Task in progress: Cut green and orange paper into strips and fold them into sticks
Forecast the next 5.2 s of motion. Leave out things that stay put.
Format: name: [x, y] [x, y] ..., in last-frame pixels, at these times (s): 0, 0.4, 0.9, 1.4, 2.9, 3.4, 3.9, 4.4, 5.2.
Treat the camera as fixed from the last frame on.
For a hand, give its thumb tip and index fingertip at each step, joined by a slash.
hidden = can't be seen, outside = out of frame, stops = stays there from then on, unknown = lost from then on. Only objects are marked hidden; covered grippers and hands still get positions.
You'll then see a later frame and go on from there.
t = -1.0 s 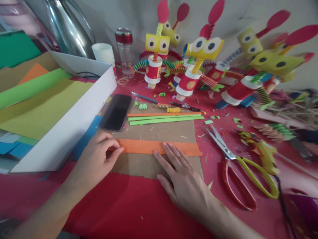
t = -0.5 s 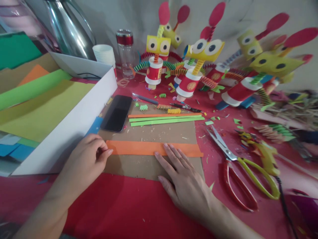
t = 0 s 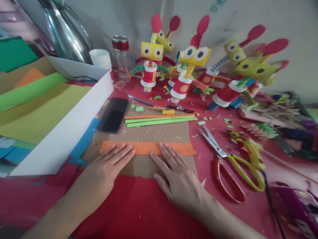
wide orange paper strip: [148, 148] [147, 149] [145, 148] [143, 148] [130, 152] [130, 151] [126, 152] [124, 152] [127, 151]
left hand: [113, 166]/[137, 152] [132, 175]/[137, 152] [132, 175]/[136, 153] [132, 180]/[138, 158] [151, 160]/[151, 161] [154, 160]/[153, 163] [159, 155]/[155, 156] [157, 151]/[151, 156] [150, 156]/[166, 155]
right hand: [158, 173]/[152, 154] [162, 175]/[157, 153] [187, 170]/[188, 149] [173, 151]/[172, 147] [181, 162]/[173, 157] [181, 158]/[175, 158] [179, 153]/[181, 156] [179, 153]/[184, 156] [194, 153]/[184, 148]

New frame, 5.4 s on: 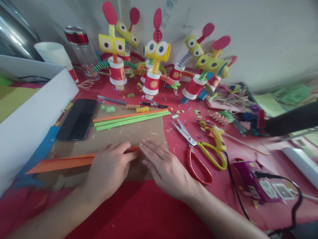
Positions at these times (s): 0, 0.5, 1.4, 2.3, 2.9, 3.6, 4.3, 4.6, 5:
wide orange paper strip: [93, 159] [85, 162] [109, 157] [106, 158] [104, 159] [104, 159] [108, 158] [106, 158] [112, 155]
left hand: [128, 156]/[138, 156] [122, 154]/[122, 156] [99, 160]/[95, 162] [50, 171]/[58, 170] [34, 177]/[52, 167] [56, 191]/[59, 159] [89, 181]/[80, 158] [61, 185]/[59, 163] [108, 170]/[113, 163]
right hand: [148, 159]/[140, 145] [138, 170]/[134, 151] [140, 168]/[131, 153] [140, 168]/[131, 153] [140, 168]/[130, 154] [140, 169]/[129, 154] [140, 168]/[132, 152] [140, 169]/[133, 152] [139, 169]/[135, 152]

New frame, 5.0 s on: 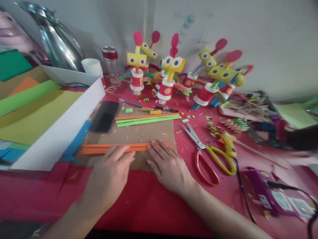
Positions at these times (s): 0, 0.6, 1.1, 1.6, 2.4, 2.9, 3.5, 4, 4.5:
wide orange paper strip: [130, 147] [134, 146] [138, 148] [131, 147] [125, 147] [122, 145] [125, 145] [123, 145] [122, 152]
left hand: [128, 157]/[131, 153] [142, 147]/[142, 145] [136, 146]/[135, 150] [94, 145]/[98, 144] [151, 143]/[151, 146] [151, 144]/[153, 146] [154, 151]/[154, 152] [154, 150]/[151, 150] [152, 150]/[154, 149]
right hand: [151, 161]/[148, 147] [166, 148]/[165, 146] [166, 143]/[164, 145] [166, 143]/[166, 144] [165, 143]/[161, 144] [168, 145]/[162, 145] [175, 149]/[165, 151] [176, 151]/[170, 151] [168, 148]/[167, 149]

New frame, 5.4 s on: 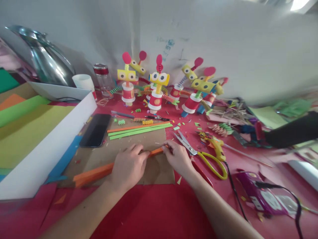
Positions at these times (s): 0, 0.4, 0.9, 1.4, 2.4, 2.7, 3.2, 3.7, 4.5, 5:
wide orange paper strip: [113, 168] [116, 165] [136, 158] [123, 163] [113, 167] [115, 165] [134, 149] [142, 155] [142, 158] [128, 162]
left hand: [144, 155]/[148, 154] [144, 156]/[145, 158] [130, 162]/[134, 163] [107, 174]/[117, 166] [74, 193]/[87, 178] [89, 177]/[93, 168] [111, 143]/[110, 139] [129, 142]/[128, 144] [112, 134]/[110, 133] [110, 164]/[110, 155]
right hand: [164, 147]/[159, 147] [161, 151]/[154, 152] [155, 162]/[146, 155] [155, 161]/[146, 155] [155, 162]/[146, 154] [155, 162]/[147, 154] [135, 156]/[134, 158] [136, 156]/[138, 161] [140, 158]/[142, 164] [147, 158]/[142, 158]

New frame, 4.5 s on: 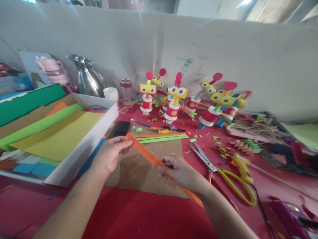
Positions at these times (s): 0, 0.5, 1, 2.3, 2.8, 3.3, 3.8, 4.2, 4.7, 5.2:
wide orange paper strip: [160, 165] [146, 168] [142, 170] [147, 169] [146, 169] [147, 169] [128, 174] [127, 176] [123, 180] [130, 177]
left hand: [134, 140]/[132, 138] [131, 167]/[130, 159] [133, 170]/[132, 161] [122, 169]/[137, 164] [131, 172]/[141, 165] [141, 175]/[147, 172] [157, 166]/[163, 162] [156, 166]/[163, 164] [153, 165]/[160, 160] [152, 165]/[159, 162]
right hand: [158, 166]/[160, 172] [164, 166]/[158, 166] [141, 175]/[137, 172] [169, 175]/[157, 170] [168, 171]/[161, 168] [182, 171]/[173, 170] [182, 161]/[177, 160] [183, 162]/[176, 157] [218, 159]/[213, 152] [238, 166]/[242, 162]

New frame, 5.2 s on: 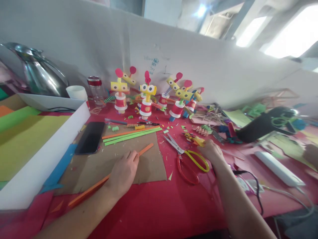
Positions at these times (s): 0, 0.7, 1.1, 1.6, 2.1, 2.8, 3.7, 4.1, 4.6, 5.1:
wide orange paper strip: [109, 177] [108, 176] [108, 175] [105, 176] [107, 176] [106, 176] [104, 177] [104, 177] [103, 178] [99, 169]
yellow hot glue gun: [199, 141] [179, 141] [172, 146] [168, 153] [162, 153] [169, 146] [157, 153] [160, 150] [177, 141] [197, 141]
left hand: [130, 161]/[138, 156] [133, 159]/[135, 159] [133, 159]/[134, 159] [133, 155]/[132, 158] [134, 158]/[133, 159] [134, 158]/[135, 155] [128, 163]/[132, 159] [130, 161]/[133, 159] [133, 159]/[133, 161] [129, 150]/[129, 151]
right hand: [199, 147]/[201, 143] [172, 145]/[175, 145] [165, 151]/[169, 155] [164, 157]/[162, 163] [159, 160]/[160, 164] [166, 153]/[167, 152] [155, 160]/[156, 161] [158, 157]/[159, 159] [173, 145]/[176, 149] [190, 140]/[193, 142]

